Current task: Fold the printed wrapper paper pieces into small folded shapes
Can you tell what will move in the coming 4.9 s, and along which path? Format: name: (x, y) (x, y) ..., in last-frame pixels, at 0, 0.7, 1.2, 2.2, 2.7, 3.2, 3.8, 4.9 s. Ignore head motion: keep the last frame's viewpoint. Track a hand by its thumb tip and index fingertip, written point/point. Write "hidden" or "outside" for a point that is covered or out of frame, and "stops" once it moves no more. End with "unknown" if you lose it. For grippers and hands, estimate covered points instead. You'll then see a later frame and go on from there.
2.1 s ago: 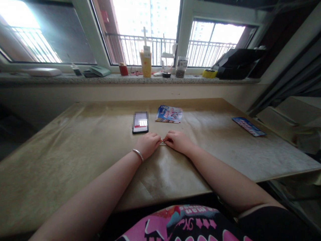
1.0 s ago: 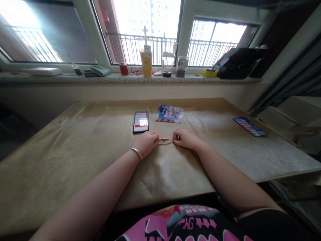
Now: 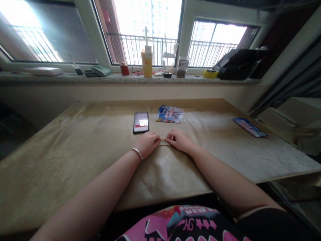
left hand: (159, 141)/(159, 142) (158, 140)/(160, 142) (162, 141)/(160, 141) (160, 142)/(161, 143) (159, 143)/(161, 144) (160, 144)/(161, 144) (163, 147)/(166, 145) (164, 152)/(168, 146)

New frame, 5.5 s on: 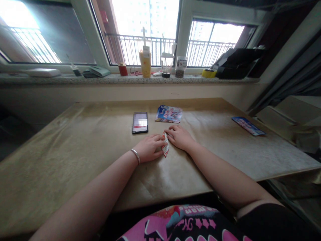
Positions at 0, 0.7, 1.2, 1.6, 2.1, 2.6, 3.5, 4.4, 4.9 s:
left hand: (164, 152)/(168, 146) (163, 149)/(163, 144) (159, 146)/(162, 143) (159, 146)/(162, 144) (160, 144)/(158, 145) (160, 143)/(159, 143) (159, 141)/(159, 142) (159, 139)/(158, 141) (159, 142)/(160, 142)
right hand: (168, 136)/(165, 131) (169, 141)/(165, 141) (166, 143)/(164, 143) (166, 142)/(164, 142) (167, 141)/(164, 143) (166, 142)/(166, 142) (166, 142)/(164, 142) (164, 139)/(166, 141) (167, 138)/(167, 139)

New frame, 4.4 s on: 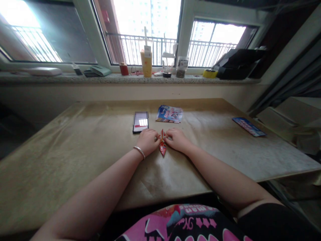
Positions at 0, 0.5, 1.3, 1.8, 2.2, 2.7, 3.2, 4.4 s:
left hand: (160, 139)/(158, 140) (160, 142)/(161, 142) (159, 144)/(166, 140) stops
right hand: (165, 138)/(166, 141) (167, 138)/(168, 139) (167, 137)/(168, 139) (168, 137)/(170, 137) (168, 137)/(170, 138) (168, 137)/(170, 138) (169, 138)/(167, 138) (169, 138)/(163, 132)

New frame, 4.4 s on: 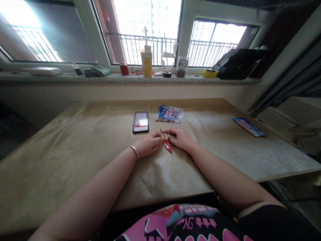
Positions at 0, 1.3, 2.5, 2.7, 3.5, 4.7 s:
right hand: (169, 138)/(163, 132) (169, 140)/(165, 140) (172, 140)/(165, 140) (171, 140)/(165, 140) (165, 142)/(163, 141) (165, 143)/(164, 143)

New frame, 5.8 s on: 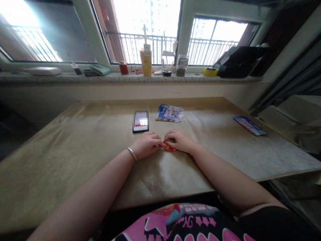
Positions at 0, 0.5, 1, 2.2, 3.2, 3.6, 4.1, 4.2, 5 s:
red and white folded wrapper paper: (166, 147) (163, 144) (162, 140) (162, 139) (162, 137) (162, 135) (162, 135) (162, 135) (162, 138)
left hand: (161, 148)/(163, 148) (157, 140)/(159, 141) (158, 141)/(160, 140) (160, 143)/(158, 143) (159, 140)/(158, 140) (160, 138)/(158, 140) (160, 137)/(159, 140) (160, 137)/(159, 139) (160, 143)/(160, 145)

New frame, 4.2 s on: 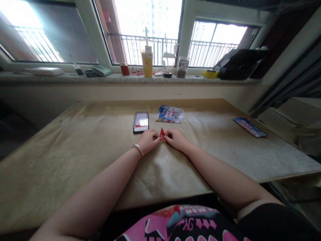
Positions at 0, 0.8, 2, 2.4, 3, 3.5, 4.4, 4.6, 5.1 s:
left hand: (161, 137)/(160, 140) (161, 144)/(160, 145) (160, 139)/(159, 133) (161, 139)/(162, 139) (162, 143)/(161, 141) (161, 143)/(162, 142) (157, 143)/(163, 144) (156, 143)/(162, 145) (154, 143)/(162, 142)

